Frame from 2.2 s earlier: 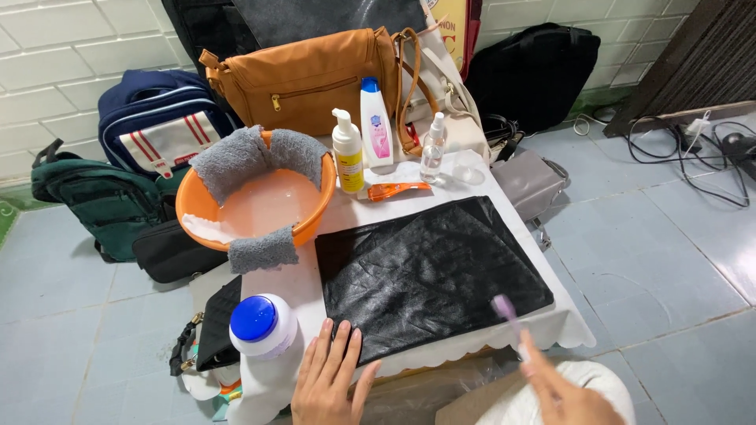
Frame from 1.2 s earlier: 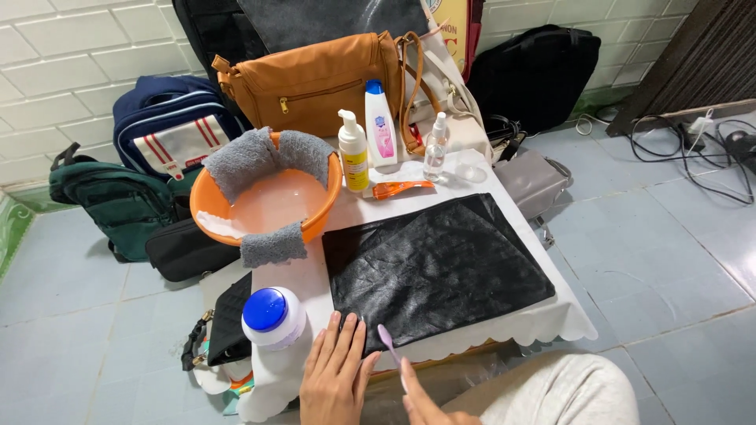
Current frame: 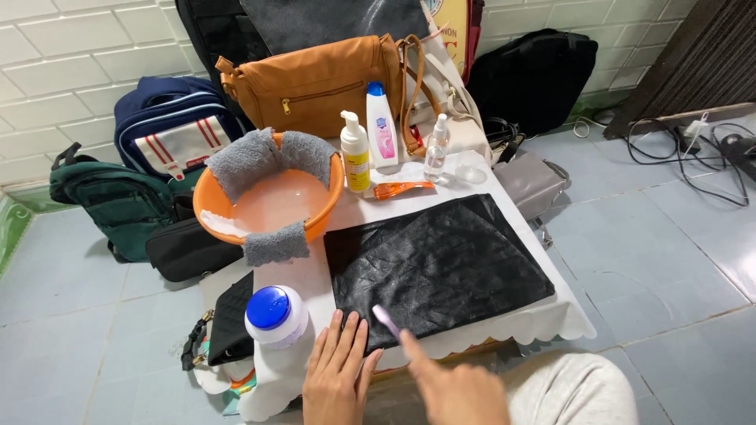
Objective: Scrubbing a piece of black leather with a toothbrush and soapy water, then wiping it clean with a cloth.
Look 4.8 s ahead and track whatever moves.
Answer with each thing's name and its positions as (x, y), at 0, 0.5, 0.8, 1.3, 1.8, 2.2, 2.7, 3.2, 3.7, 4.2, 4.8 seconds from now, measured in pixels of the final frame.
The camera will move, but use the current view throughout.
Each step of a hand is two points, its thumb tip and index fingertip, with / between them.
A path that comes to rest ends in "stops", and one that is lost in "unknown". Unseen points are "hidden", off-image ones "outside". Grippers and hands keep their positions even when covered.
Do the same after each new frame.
light purple toothbrush: (393, 328) (399, 321) (442, 257) (376, 356) (352, 254) (364, 339) (350, 297) (386, 249) (385, 246) (376, 340) (392, 250)
left hand: (378, 356)/(365, 325) (377, 357)/(358, 322) (366, 360)/(340, 333) (366, 364)/(347, 335) stops
right hand: (419, 369)/(412, 330) (418, 358)/(415, 322) (453, 291)/(444, 271) (406, 392)/(395, 355) (373, 283)/(361, 257) (400, 372)/(380, 330) (378, 328)/(363, 298) (405, 273)/(396, 254) (406, 269)/(394, 248) (410, 370)/(391, 330) (423, 261)/(417, 251)

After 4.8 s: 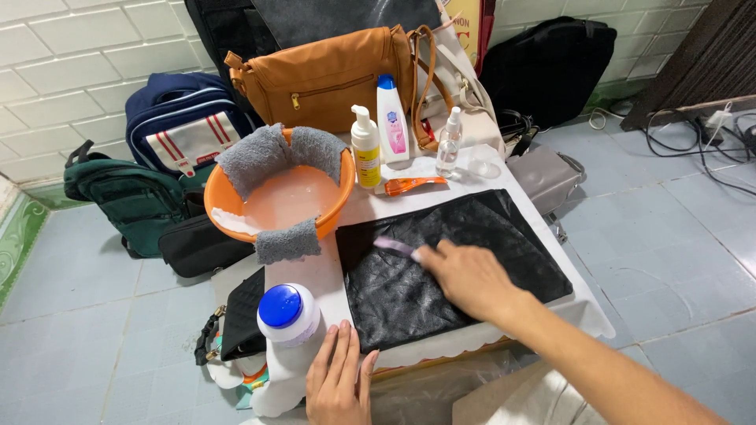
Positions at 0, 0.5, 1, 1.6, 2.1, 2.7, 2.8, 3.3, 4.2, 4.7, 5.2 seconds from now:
light purple toothbrush: (404, 249) (435, 221) (484, 211) (450, 235) (467, 239) (443, 278) (399, 333) (384, 351) (557, 308) (542, 296) (531, 262)
right hand: (437, 261)/(430, 251) (451, 253)/(446, 232) (493, 240)/(492, 231) (464, 256)/(467, 249) (476, 266)/(482, 256) (467, 318)/(460, 289) (437, 365)/(425, 326) (421, 385)/(418, 349) (562, 346)/(563, 333) (552, 334)/(548, 316) (540, 291)/(544, 293)

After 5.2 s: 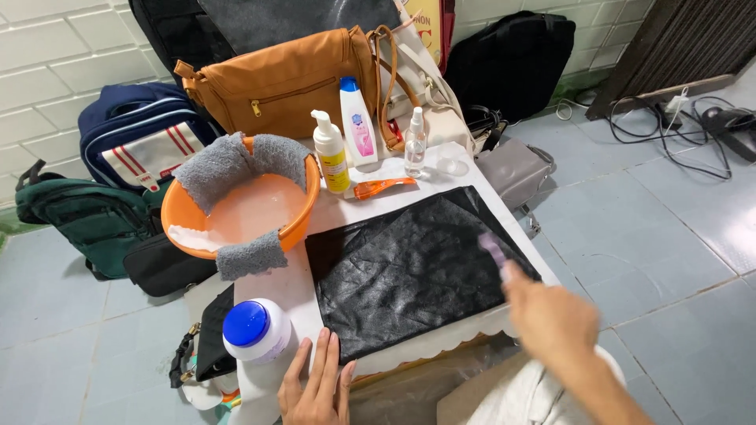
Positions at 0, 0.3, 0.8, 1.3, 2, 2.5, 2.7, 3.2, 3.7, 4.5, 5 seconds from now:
light purple toothbrush: (499, 257) (414, 295) (413, 262) (422, 242) (473, 208) (492, 215) (451, 250) (446, 292) (435, 316) (521, 314) (545, 295)
right hand: (509, 286)/(514, 287) (438, 328)/(436, 303) (434, 290)/(436, 277) (443, 268)/(442, 253) (482, 232)/(482, 223) (500, 243)/(497, 228) (470, 277)/(470, 259) (469, 318)/(468, 290) (462, 349)/(457, 319) (524, 357)/(522, 331) (540, 329)/(542, 319)

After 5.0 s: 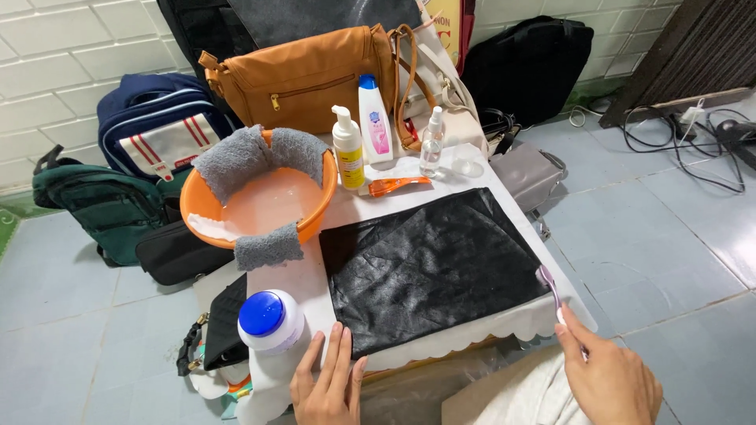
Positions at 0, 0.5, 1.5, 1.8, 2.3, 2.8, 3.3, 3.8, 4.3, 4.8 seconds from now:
light purple toothbrush: (556, 297) (407, 342) (411, 255) (451, 226) (399, 310) (394, 343) (402, 354) (486, 312) (511, 249) (485, 217)
right hand: (551, 331)/(552, 322) (437, 370)/(431, 346) (430, 282)/(428, 260) (457, 248)/(458, 240) (421, 334)/(414, 311) (424, 380)/(415, 342) (434, 391)/(425, 358) (512, 344)/(508, 324) (523, 277)/(518, 259) (494, 247)/(496, 229)

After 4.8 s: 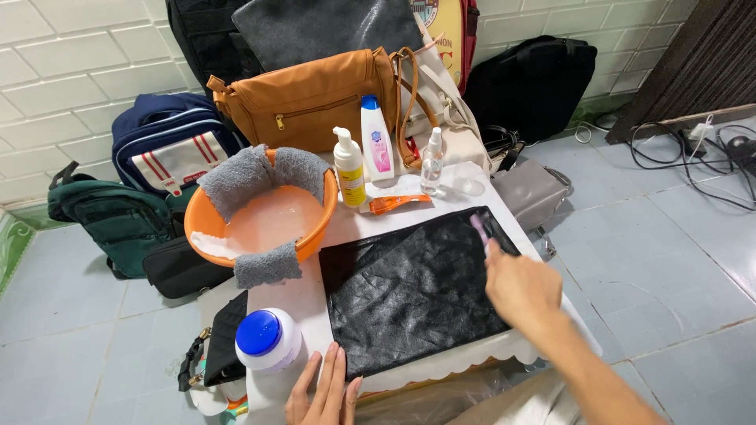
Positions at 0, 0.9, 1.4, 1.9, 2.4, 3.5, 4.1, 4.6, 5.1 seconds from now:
light purple toothbrush: (483, 235) (523, 247) (536, 264) (558, 297) (539, 307) (453, 287) (477, 253) (428, 266) (430, 295)
right hand: (492, 266)/(494, 247) (549, 270)/(537, 259) (572, 286)/(553, 275) (593, 331)/(575, 312) (547, 356)/(547, 325) (465, 324)/(473, 307) (481, 282)/(491, 289) (442, 291)/(448, 285) (453, 323)/(459, 305)

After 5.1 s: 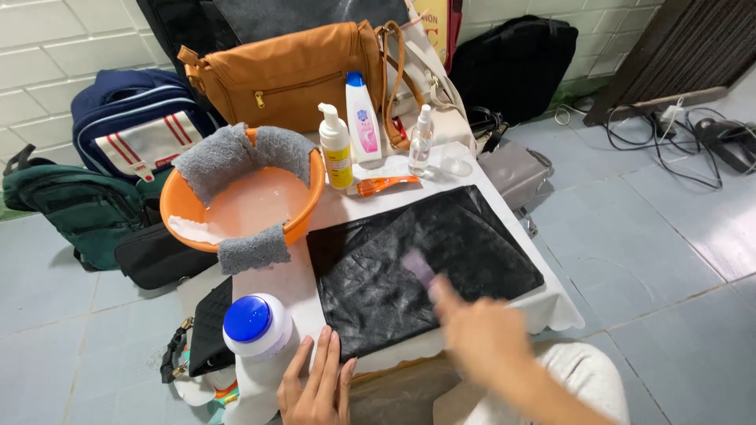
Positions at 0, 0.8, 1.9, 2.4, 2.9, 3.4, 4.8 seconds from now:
light purple toothbrush: (426, 276) (442, 230) (443, 237) (376, 313) (341, 282) (360, 333) (382, 333)
right hand: (450, 303)/(455, 285) (443, 258)/(451, 260) (465, 258)/(464, 239) (403, 342)/(399, 308) (367, 301)/(358, 275) (390, 368)/(379, 330) (409, 379)/(402, 340)

